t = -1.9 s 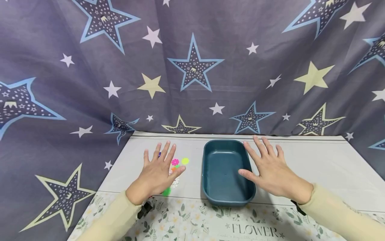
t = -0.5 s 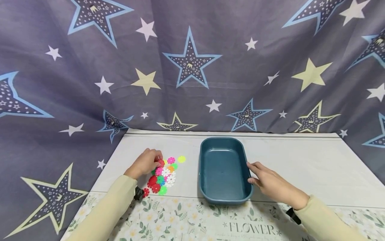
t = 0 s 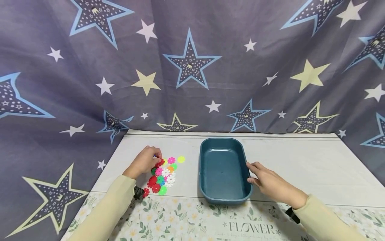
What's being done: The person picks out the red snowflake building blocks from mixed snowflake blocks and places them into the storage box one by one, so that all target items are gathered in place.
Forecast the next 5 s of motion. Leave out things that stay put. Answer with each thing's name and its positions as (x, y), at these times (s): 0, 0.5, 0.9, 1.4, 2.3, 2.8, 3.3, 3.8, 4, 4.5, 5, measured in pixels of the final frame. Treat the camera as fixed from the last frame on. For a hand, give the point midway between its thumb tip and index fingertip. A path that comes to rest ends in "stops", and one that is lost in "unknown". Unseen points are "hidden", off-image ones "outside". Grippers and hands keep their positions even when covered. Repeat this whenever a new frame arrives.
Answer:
red snowflake block: (161, 162) (184, 157) (212, 173) (213, 192) stops
red snowflake block: (153, 179) (153, 179) (153, 179) (153, 179) (153, 179) (153, 179) (156, 176) (185, 165) (194, 163) (217, 175) (214, 182)
left hand: (158, 159) (182, 155) (211, 173) (209, 185) (156, 171) (152, 179) (153, 174) (181, 164) (190, 162) (212, 174) (209, 176)

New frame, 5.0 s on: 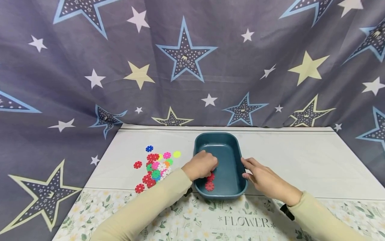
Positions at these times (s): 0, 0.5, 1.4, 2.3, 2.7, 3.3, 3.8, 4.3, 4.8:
red snowflake block: (151, 183) (151, 183) (151, 183) (155, 189) (155, 188) (179, 158) (201, 160) (210, 166) (209, 167)
left hand: (205, 171) (196, 164) (147, 180) (151, 188) (150, 185) (174, 156) (198, 159) (207, 161) (205, 157)

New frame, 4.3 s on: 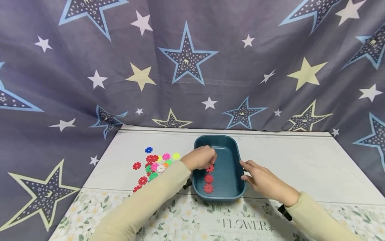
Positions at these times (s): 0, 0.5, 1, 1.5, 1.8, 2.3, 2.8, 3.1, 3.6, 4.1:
red snowflake block: (155, 158) (155, 158) (155, 158) (155, 158) (155, 158) (154, 157) (155, 156) (170, 153) (194, 147) (207, 154)
left hand: (206, 163) (204, 159) (177, 156) (148, 171) (147, 169) (153, 159) (154, 157) (168, 153) (190, 147) (203, 153)

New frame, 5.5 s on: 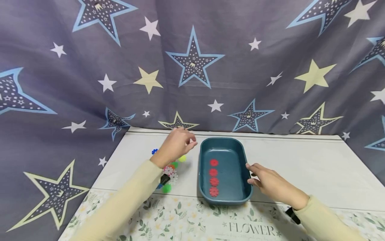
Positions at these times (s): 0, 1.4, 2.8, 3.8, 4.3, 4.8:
red snowflake block: hidden (155, 159) (178, 152) (215, 152) (216, 159) (215, 159)
left hand: (192, 143) (154, 160) (175, 151) (211, 149) (212, 149) (203, 142)

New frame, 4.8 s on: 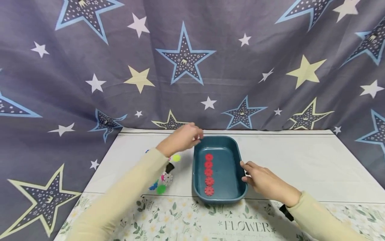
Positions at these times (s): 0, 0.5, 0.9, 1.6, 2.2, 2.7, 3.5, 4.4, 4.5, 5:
red snowflake block: (137, 169) (137, 169) (137, 168) (136, 169) (160, 155) (184, 155) (225, 190) stops
left hand: (197, 141) (152, 157) (134, 170) (133, 167) (156, 155) (181, 155) (219, 184) (198, 165) (185, 163) (149, 169)

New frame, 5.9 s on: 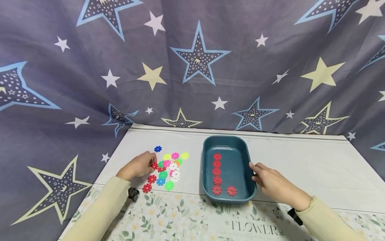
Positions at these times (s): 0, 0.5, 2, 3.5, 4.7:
red snowflake block: (154, 165) (156, 156) (231, 175) (233, 183) (233, 183)
red snowflake block: (152, 179) (152, 179) (152, 179) (153, 179) (172, 163)
left hand: (151, 167) (153, 156) (228, 173) (152, 173) (168, 162)

